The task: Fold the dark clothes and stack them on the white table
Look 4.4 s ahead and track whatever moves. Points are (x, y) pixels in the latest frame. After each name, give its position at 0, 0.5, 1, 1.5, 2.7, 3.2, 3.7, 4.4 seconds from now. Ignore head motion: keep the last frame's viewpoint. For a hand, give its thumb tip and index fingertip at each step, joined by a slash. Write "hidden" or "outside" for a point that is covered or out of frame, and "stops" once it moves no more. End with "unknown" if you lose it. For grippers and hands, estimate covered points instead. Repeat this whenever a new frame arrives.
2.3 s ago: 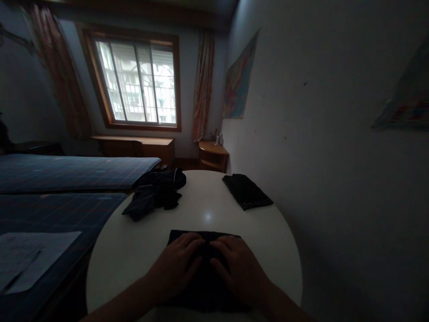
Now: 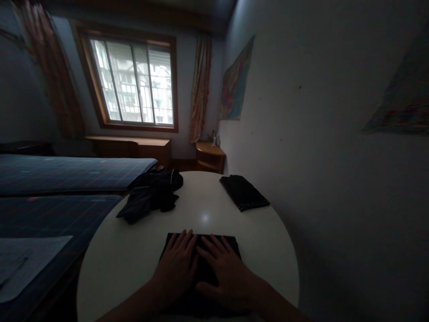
dark navy trousers: (200, 270) (204, 236) (204, 230) (204, 233) (211, 241) (215, 237) (220, 224) (227, 189)
left hand: (196, 258)/(198, 238) (200, 228)/(201, 215) (198, 220)/(201, 210) (191, 219)/(187, 208) (192, 217)/(193, 204) (192, 220)/(191, 206) (189, 214)/(187, 205) (190, 220)/(189, 210)
right hand: (199, 289)/(198, 245) (199, 263)/(199, 222) (198, 218)/(200, 208) (210, 215)/(218, 212) (215, 218)/(216, 217) (219, 215)/(220, 213) (226, 205)/(226, 202) (229, 175)/(229, 171)

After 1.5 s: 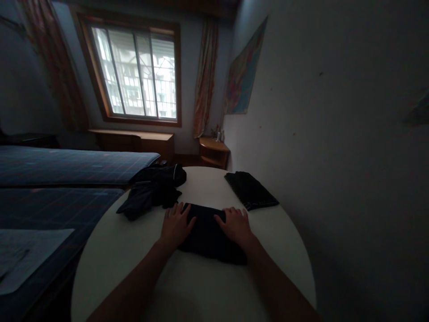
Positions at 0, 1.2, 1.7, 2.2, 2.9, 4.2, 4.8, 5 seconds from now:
dark navy trousers: (208, 233) (217, 244) (221, 239) (226, 224) (233, 186) (251, 185) (255, 186) (255, 186)
right hand: (215, 214)/(223, 211) (221, 218)/(222, 217) (225, 214)/(226, 212) (232, 204)/(232, 200) (236, 171)/(236, 168) (236, 177)/(241, 174) (225, 188)/(227, 181) (217, 204)/(221, 197)

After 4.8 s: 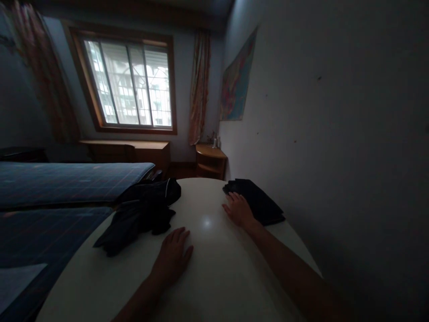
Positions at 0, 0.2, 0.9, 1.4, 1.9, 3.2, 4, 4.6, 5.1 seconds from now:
navy polo shirt with white trim: (129, 220) (129, 220) (129, 220) (129, 220) (129, 218) (205, 274) (196, 273) (203, 279) (199, 306)
black garment: (161, 219) (161, 219) (161, 219) (161, 219) (161, 219) (161, 219) (140, 210) (138, 215) (138, 215)
left hand: (189, 247)/(189, 233) (188, 246)/(190, 233) (186, 246)/(187, 232) (179, 211)/(180, 201) (167, 195)/(161, 182) (202, 270)/(205, 254) (157, 231)/(150, 231) (207, 261)/(205, 251) (195, 249)/(193, 241)
right hand: (224, 204)/(226, 196) (216, 224)/(219, 215) (217, 232)/(221, 219) (217, 232)/(221, 219) (217, 232)/(221, 220) (237, 216)/(243, 202) (217, 264)/(219, 247) (231, 250)/(230, 216) (236, 236)/(230, 223)

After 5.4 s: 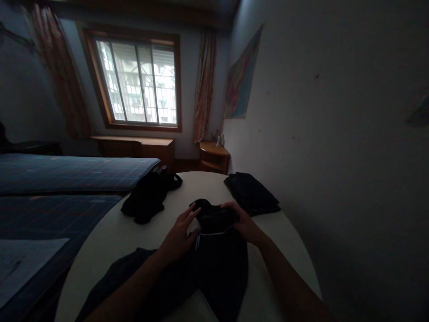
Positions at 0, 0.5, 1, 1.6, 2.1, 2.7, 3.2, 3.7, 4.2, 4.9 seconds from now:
left hand: (198, 228)/(202, 211) (201, 231)/(207, 227) (198, 224)/(201, 220) (192, 220)/(195, 215) (196, 220)/(193, 220) (196, 230)/(201, 218) (198, 224)/(198, 218) (198, 224)/(198, 217) (200, 225)/(202, 215) (202, 227)/(205, 217)
right hand: (225, 225)/(222, 208) (215, 238)/(212, 208) (211, 226)/(207, 208) (219, 223)/(215, 217) (234, 205)/(237, 193) (217, 218)/(208, 215) (218, 219)/(210, 214) (216, 215)/(211, 213) (218, 209)/(216, 210) (225, 205)/(221, 204)

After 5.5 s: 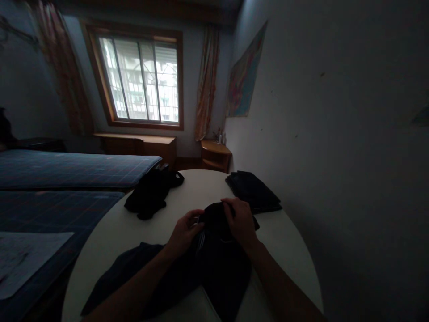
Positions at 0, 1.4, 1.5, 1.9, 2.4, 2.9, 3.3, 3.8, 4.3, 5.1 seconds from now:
left hand: (206, 223)/(204, 213) (208, 225)/(205, 219) (207, 224)/(204, 221) (189, 210)/(190, 206) (182, 206)/(186, 203) (184, 210)/(187, 209) (188, 221)/(193, 218) (188, 221)/(194, 217) (188, 214)/(189, 213) (188, 212)/(191, 214)
right hand: (225, 204)/(221, 201) (225, 204)/(221, 203) (222, 207)/(217, 205) (221, 212)/(220, 201) (223, 213)/(222, 210) (225, 220)/(222, 215) (231, 205)/(229, 203) (232, 205)/(226, 202) (221, 221)/(218, 217) (225, 216)/(235, 216)

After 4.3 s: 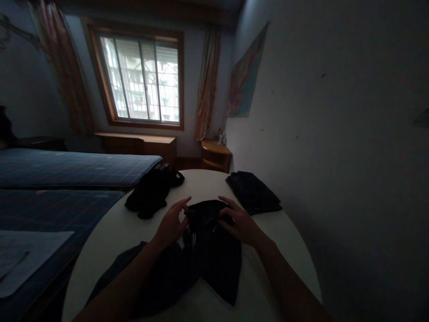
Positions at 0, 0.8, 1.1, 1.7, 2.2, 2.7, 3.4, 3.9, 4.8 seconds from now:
navy polo shirt with white trim: (192, 259) (192, 258) (192, 259) (191, 255) (182, 224) (183, 225) (184, 223) (189, 222) (196, 219)
left hand: (189, 214)/(190, 212) (188, 212)/(191, 214) (184, 205)/(187, 198) (201, 225)/(195, 219) (174, 199)/(171, 201) (181, 207)/(172, 196) (172, 203)/(164, 194) (182, 222)/(169, 217) (177, 213)/(176, 193)
right hand: (222, 221)/(219, 217) (226, 216)/(235, 216) (226, 207)/(235, 208) (221, 229)/(226, 206) (247, 204)/(243, 201) (217, 227)/(216, 219) (242, 201)/(238, 198) (219, 225)/(224, 210) (225, 211)/(228, 196)

